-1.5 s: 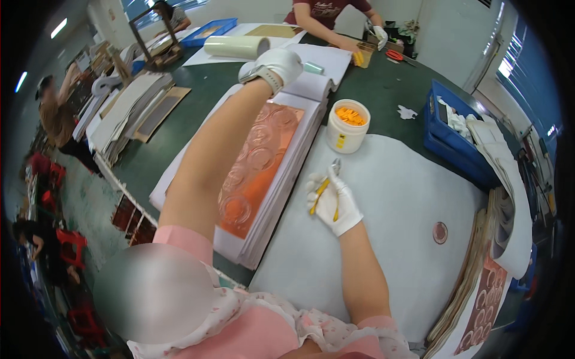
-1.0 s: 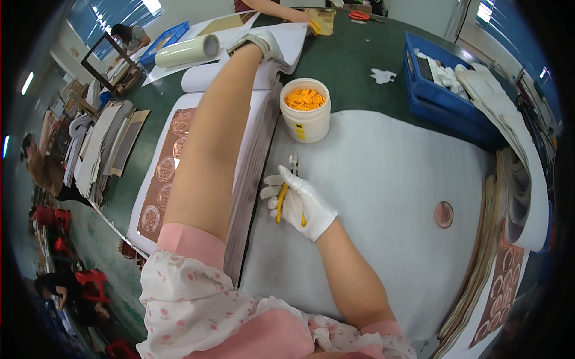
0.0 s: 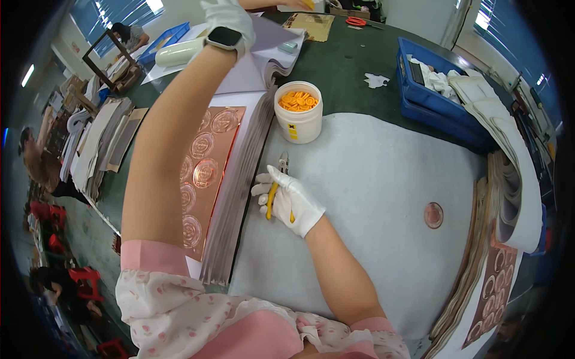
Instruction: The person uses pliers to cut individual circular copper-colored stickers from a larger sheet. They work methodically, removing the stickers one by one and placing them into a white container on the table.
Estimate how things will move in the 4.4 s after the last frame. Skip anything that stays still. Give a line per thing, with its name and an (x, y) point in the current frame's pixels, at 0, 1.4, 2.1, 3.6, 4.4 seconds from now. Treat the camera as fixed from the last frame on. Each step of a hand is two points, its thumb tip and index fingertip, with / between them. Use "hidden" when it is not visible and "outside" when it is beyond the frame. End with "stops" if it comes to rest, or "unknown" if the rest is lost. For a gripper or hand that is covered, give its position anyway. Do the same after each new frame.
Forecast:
yellow-handled cutting pliers: (279, 180) (361, 253) (342, 237) hidden (434, 331)
copper sheet with embossed circles: (492, 290) (492, 290) (492, 290) (379, 324) (338, 270)
white separator paper sheet: (252, 58) (188, 209) stops
left hand: (247, 27)/(239, 15) (214, 145)/(217, 131) (243, 116)/(241, 107) (276, 315)/(265, 321) (276, 325)/(289, 334)
right hand: (273, 168)/(261, 180) (362, 241)/(346, 249) (337, 226)/(321, 236) unknown

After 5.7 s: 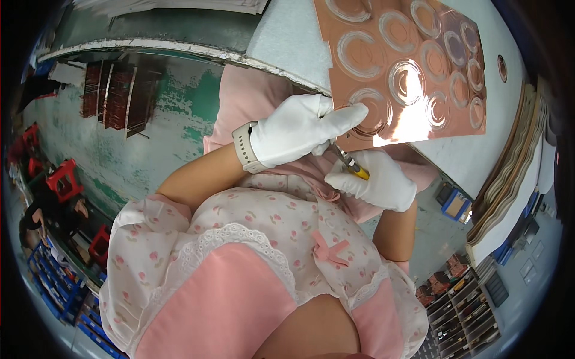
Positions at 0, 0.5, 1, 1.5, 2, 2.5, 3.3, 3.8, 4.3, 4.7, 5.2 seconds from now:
yellow-handled cutting pliers: (349, 162) (350, 161) (346, 159) (344, 158) (346, 154) (349, 155) (316, 126) (311, 122) (318, 140) (322, 138) (325, 122)
copper sheet with embossed circles: (415, 70) (415, 70) (414, 71) (414, 71) (412, 64) (411, 63) (411, 46) stops
right hand: (331, 185)/(338, 175) (332, 183)/(341, 174) (325, 173)/(335, 170) (319, 172)/(330, 166) (323, 173)/(331, 168) (328, 170)/(338, 172) (311, 141)/(305, 131) (299, 140)/(297, 128) (319, 178)/(303, 148) (298, 161)/(312, 154) (304, 151)/(315, 143)

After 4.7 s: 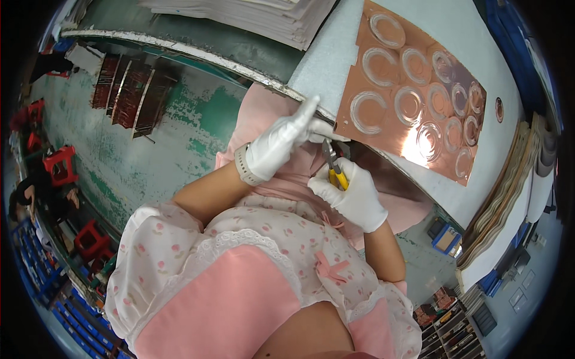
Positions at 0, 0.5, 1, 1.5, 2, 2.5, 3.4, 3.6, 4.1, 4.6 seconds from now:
yellow-handled cutting pliers: (335, 168) (341, 154) (341, 153) (336, 150) (331, 148) (351, 191) (450, 233) (472, 214) (468, 217) (467, 205)
copper sheet with embossed circles: (420, 92) (420, 92) (420, 92) (420, 92) (420, 92) (420, 92) (407, 111) (405, 111) (413, 111) (412, 116)
left hand: (312, 112)/(337, 125) (314, 104)/(329, 102) (312, 110)/(328, 98) (360, 173)/(378, 165) (360, 150)/(362, 165) (330, 114)/(343, 150) (303, 169)/(305, 178) (297, 174)/(302, 173) (296, 174)/(300, 176) (312, 179)/(313, 177)
right hand: (312, 186)/(324, 181) (320, 177)/(329, 172) (321, 172)/(328, 169) (326, 167)/(327, 169) (319, 166)/(317, 162) (332, 208)/(329, 197) (448, 224)/(447, 215) (469, 209)/(465, 204) (460, 208)/(461, 205) (464, 201)/(458, 196)

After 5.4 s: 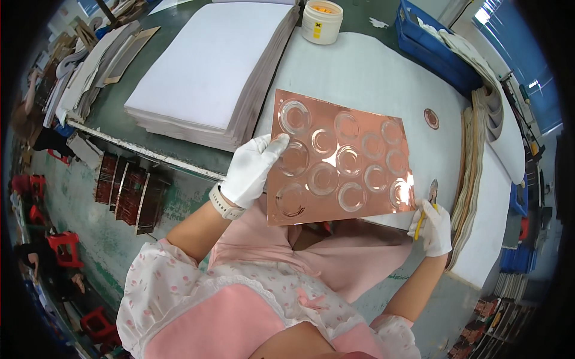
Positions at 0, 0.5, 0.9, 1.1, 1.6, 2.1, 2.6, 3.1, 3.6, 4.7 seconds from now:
yellow-handled cutting pliers: (429, 205) (437, 207) (416, 254) (375, 267) (355, 263) (385, 241) (400, 242) (374, 247) stops
copper sheet with embossed circles: (346, 160) (356, 96) (364, 154) (360, 159) (359, 165) (345, 179) (331, 193) (296, 162) (291, 163) (332, 173)
left hand: (285, 138)/(295, 139) (272, 117)/(266, 82) (327, 220)/(352, 216) (314, 274)/(325, 266) (342, 243)/(348, 237) (281, 261)/(294, 250) (251, 255)/(249, 218) (215, 173)/(222, 160) (213, 186)/(210, 159) (334, 218)/(332, 251)
right hand: (426, 201)/(419, 204) (436, 206)/(431, 200) (413, 252)/(407, 246) (370, 266)/(363, 265) (346, 266)/(346, 258) (379, 242)/(377, 232) (388, 234)/(388, 233) (359, 245)/(362, 242) (358, 246)/(360, 244) (364, 242)/(361, 247)

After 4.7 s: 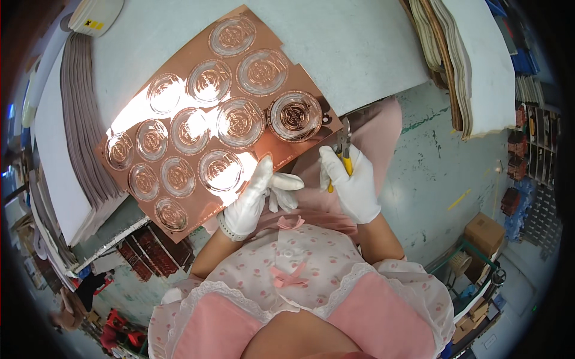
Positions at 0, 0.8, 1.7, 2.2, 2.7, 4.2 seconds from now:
yellow-handled cutting pliers: (344, 153) (345, 152) (348, 152) (346, 153) (347, 155) (343, 169)
left hand: (256, 161)/(294, 189) (255, 162)/(295, 188) (257, 160)/(297, 189) (258, 160)/(297, 189) (258, 166)/(292, 195) (245, 172)/(278, 203)
right hand: (321, 155)/(324, 160) (325, 163)/(327, 161) (330, 162)/(333, 164) (328, 163)/(331, 165) (338, 157)/(340, 165) (338, 172)/(330, 180)

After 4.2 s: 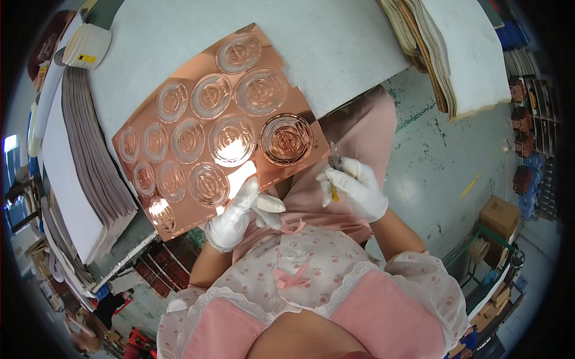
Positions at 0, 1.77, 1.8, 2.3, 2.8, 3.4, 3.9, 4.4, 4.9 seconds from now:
yellow-handled cutting pliers: (336, 169) (327, 171) (329, 169) (341, 174) (391, 166) (337, 158) (285, 204) (281, 199) (278, 196)
copper sheet with embossed circles: (193, 139) (202, 163) (202, 164) (201, 141) (189, 133) (195, 133) (189, 85) (185, 119) (180, 122)
left hand: (241, 181)/(277, 209) (271, 190)/(298, 201) (271, 190)/(297, 204) (256, 189)/(278, 212) (219, 195)/(239, 183) (209, 188)/(240, 188) (139, 149)/(166, 160) (209, 134)/(169, 105) (205, 135)/(168, 105)
right hand: (331, 172)/(325, 181) (331, 158)/(310, 169) (332, 159)/(312, 171) (339, 178)/(329, 185) (389, 162)/(373, 172) (320, 163)/(321, 162) (267, 210)/(273, 198) (275, 225)/(283, 203) (272, 223)/(281, 197)

